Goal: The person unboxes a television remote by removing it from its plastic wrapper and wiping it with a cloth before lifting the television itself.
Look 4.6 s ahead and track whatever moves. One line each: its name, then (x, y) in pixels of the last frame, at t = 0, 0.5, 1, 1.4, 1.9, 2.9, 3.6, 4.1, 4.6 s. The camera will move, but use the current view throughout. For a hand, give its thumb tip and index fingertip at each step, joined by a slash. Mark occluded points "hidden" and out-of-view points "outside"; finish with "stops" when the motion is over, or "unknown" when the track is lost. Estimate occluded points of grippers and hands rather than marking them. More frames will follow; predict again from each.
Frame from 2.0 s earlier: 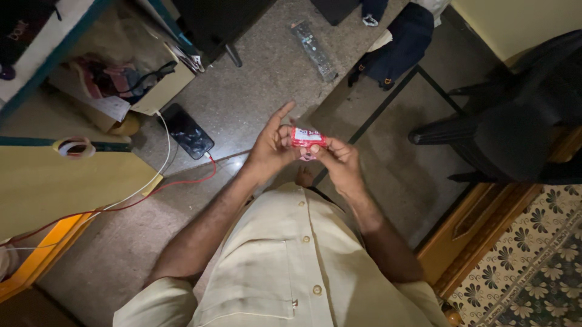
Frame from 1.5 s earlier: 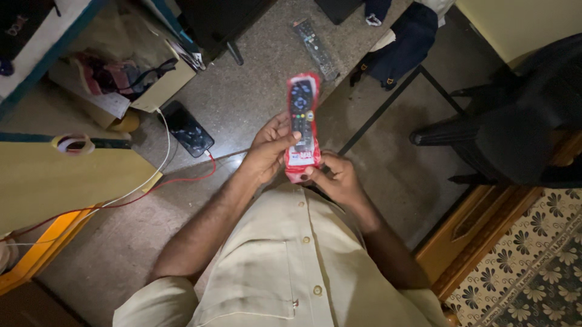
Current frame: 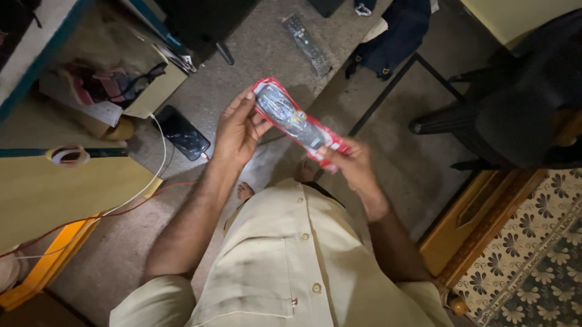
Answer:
TV remote in red-edged plastic wrapper: (296, 123) (311, 130) (311, 145) (316, 151) (308, 148) (338, 146) (344, 133) (357, 96) (384, 61)
left hand: (248, 96)/(255, 87) (258, 128)/(265, 122) (267, 127)/(279, 132) (318, 150)/(322, 147) (315, 135)/(315, 140) (348, 107)/(339, 119) (348, 115)/(341, 117) (297, 82)/(302, 76) (295, 127)/(303, 126)
right hand: (323, 151)/(319, 147) (354, 122)/(347, 121) (353, 120)/(344, 121) (327, 130)/(328, 128) (325, 125)/(328, 113) (352, 138)/(346, 126) (353, 122)/(343, 113) (371, 88)/(365, 80) (399, 60)/(393, 42)

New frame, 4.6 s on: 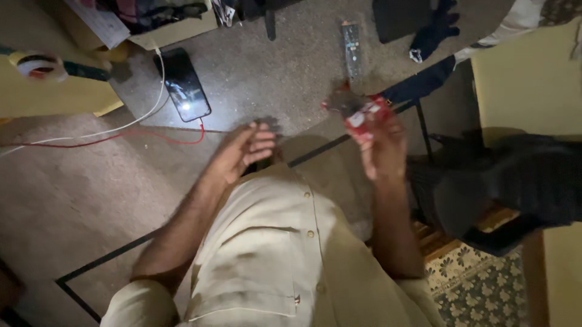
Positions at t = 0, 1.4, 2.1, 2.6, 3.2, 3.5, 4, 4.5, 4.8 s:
TV remote in red-edged plastic wrapper: (356, 111) (297, 115) (307, 95) (298, 71) (298, 73) (303, 74) (311, 80) (321, 103) (320, 107)
slim black remote in clear plastic: (351, 53) (362, 23) (349, 41) stops
left hand: (250, 124)/(259, 124) (301, 118)/(297, 112) (317, 100)/(304, 91) (314, 79)/(304, 68) (302, 84)/(305, 81) (307, 88)/(308, 85) (316, 95)/(318, 95) (320, 122)/(323, 120) (314, 118)/(325, 122)
right hand: (369, 118)/(372, 99) (371, 34)/(375, 25) (341, 44)/(339, 40) (328, 100)/(322, 95) (309, 117)/(305, 109) (313, 106)/(312, 102) (322, 95)/(319, 87) (335, 71)/(322, 71) (329, 76)/(318, 78)

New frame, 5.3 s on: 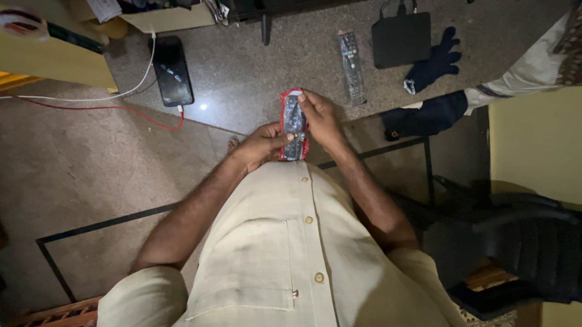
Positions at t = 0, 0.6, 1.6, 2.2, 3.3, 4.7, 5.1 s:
TV remote in red-edged plastic wrapper: (293, 126) (271, 100) (302, 122) (258, 128) (240, 128) (280, 121) (283, 124)
thin rubber band: hidden hidden hidden hidden hidden (325, 93) (304, 104)
left hand: (293, 136)/(302, 132) (274, 111)/(280, 102) (293, 141)/(307, 101) (271, 128)/(269, 111) (233, 115)/(234, 105) (283, 116)/(288, 97) (289, 118)/(295, 102)
right hand: (300, 96)/(291, 97) (284, 141)/(295, 104) (312, 139)/(304, 107) (296, 118)/(297, 108) (334, 78)/(334, 72) (335, 90)/(328, 74) (305, 102)/(301, 98)

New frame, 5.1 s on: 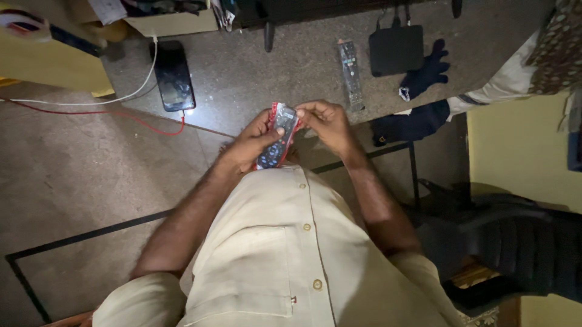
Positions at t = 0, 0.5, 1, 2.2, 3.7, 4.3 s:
thin rubber band: (299, 116) (300, 116) (308, 113) (305, 118) (304, 128) (309, 116)
left hand: (285, 131)/(290, 115) (277, 124)/(286, 116) (288, 127)/(298, 123) (270, 112)/(280, 108) stops
right hand: (300, 114)/(295, 110) (319, 110)/(309, 105) (317, 115)/(318, 98) (324, 126)/(320, 120) (328, 132)/(326, 114) (337, 106)/(334, 99)

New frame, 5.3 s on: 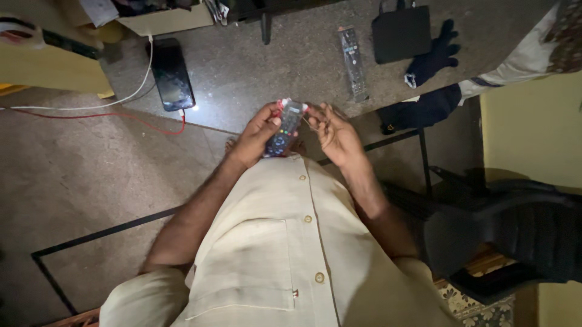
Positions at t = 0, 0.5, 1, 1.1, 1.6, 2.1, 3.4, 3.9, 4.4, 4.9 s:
TV remote in red-edged plastic wrapper: (285, 129) (294, 136) (295, 135) (295, 134) (295, 133) (291, 135) (297, 136) (294, 128) (293, 131) (289, 135)
thin rubber band: (304, 117) hidden hidden hidden hidden hidden (313, 115) (316, 108) (307, 113) (301, 120)
left hand: (278, 118)/(286, 106) (293, 136)/(305, 125) (295, 131)/(301, 123) (294, 129)/(299, 107) (297, 127)/(308, 110) (296, 122)/(307, 107) (304, 125)/(313, 107) (296, 114)/(300, 100) (297, 105)/(307, 112) (290, 105)/(303, 117)
right hand: (332, 107)/(323, 106) (306, 118)/(303, 111) (296, 120)/(301, 109) (297, 119)/(300, 107) (304, 119)/(302, 106) (304, 117)/(307, 99) (311, 117)/(327, 88) (330, 114)/(335, 100) (313, 118)/(314, 111) (308, 126)/(308, 125)

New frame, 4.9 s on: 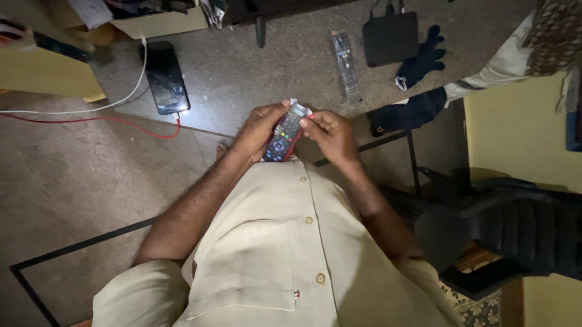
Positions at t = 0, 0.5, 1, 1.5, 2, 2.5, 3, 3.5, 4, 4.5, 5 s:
TV remote in red-edged plastic wrapper: (286, 133) (286, 130) (286, 129) (285, 131) (285, 131) (289, 128) (287, 125) (297, 107) (292, 90) (297, 100) (298, 107)
thin rubber band: (296, 117) (293, 115) (292, 115) (292, 119) (292, 119) (295, 115) (296, 109) (318, 102) (313, 113) (324, 130) (326, 137)
left hand: (285, 103)/(298, 114) (284, 104)/(300, 106) (280, 107)/(293, 111) (283, 112)/(295, 116) (282, 114)/(295, 116) (285, 108)/(298, 111) (285, 127)/(296, 110) (275, 113)/(285, 98) (273, 86)/(283, 56) (282, 114)/(297, 61) (278, 122)/(296, 73)
right hand: (303, 123)/(304, 122) (307, 120)/(305, 113) (302, 126)/(300, 120) (303, 122)/(300, 119) (303, 123)/(298, 118) (308, 118)/(302, 113) (319, 102)/(309, 97) (333, 95)/(322, 94) (319, 121)/(324, 97) (313, 150)/(337, 102) (317, 156)/(345, 129)

